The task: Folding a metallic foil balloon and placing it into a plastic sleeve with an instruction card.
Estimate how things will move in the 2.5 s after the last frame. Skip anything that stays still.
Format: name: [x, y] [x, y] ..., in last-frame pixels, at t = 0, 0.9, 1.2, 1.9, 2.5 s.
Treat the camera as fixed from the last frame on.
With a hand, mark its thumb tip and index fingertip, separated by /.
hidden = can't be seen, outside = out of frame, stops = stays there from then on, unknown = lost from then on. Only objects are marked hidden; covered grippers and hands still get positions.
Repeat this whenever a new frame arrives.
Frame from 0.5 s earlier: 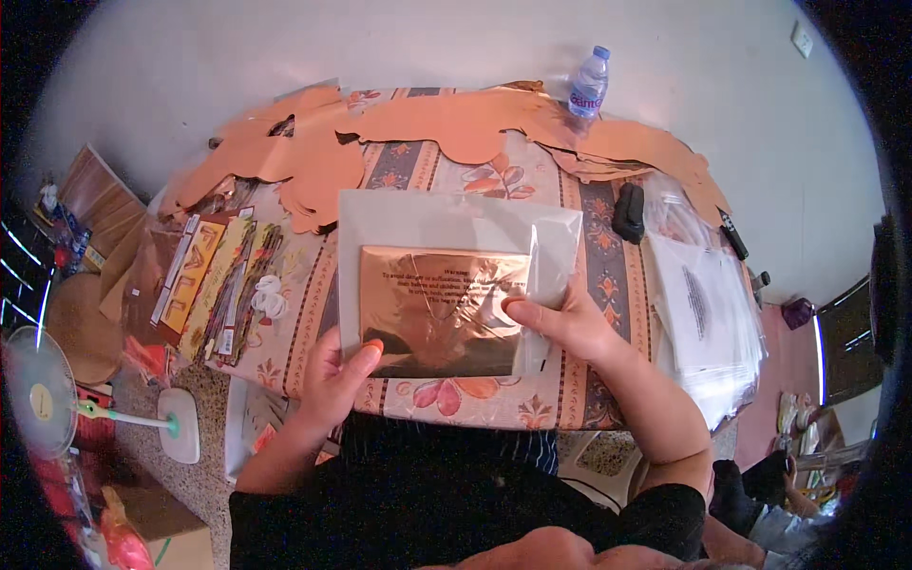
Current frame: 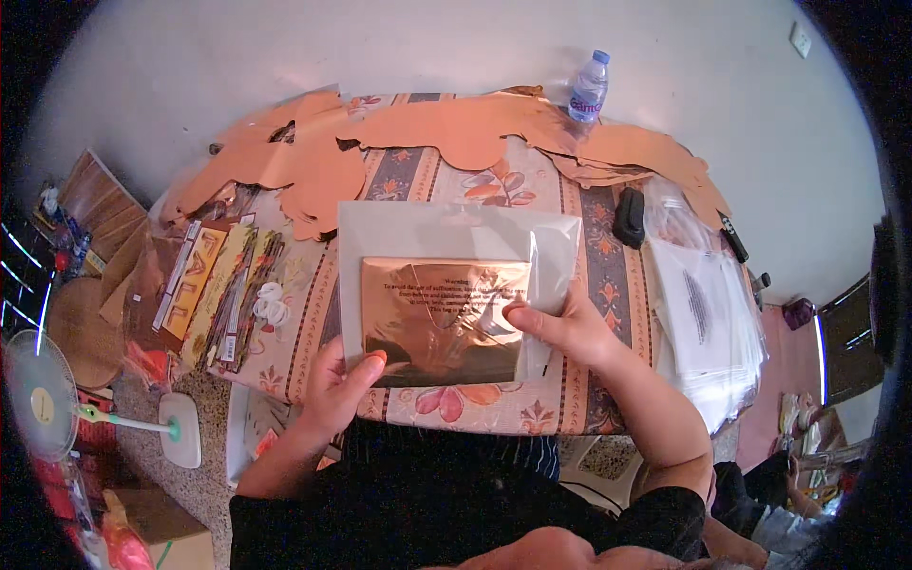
plastic sleeve with folded rose-gold foil balloon: [453, 294] [454, 296] [459, 290] [455, 255] [287, 395]
left hand: [376, 357]/[384, 335] [377, 360]/[386, 335] [369, 353]/[378, 339] [366, 339]/[378, 336] [201, 365]/[213, 335]
right hand: [508, 320]/[504, 286] [514, 317]/[504, 292] [514, 311]/[515, 275] [528, 340]/[517, 301] [499, 336]/[486, 326]

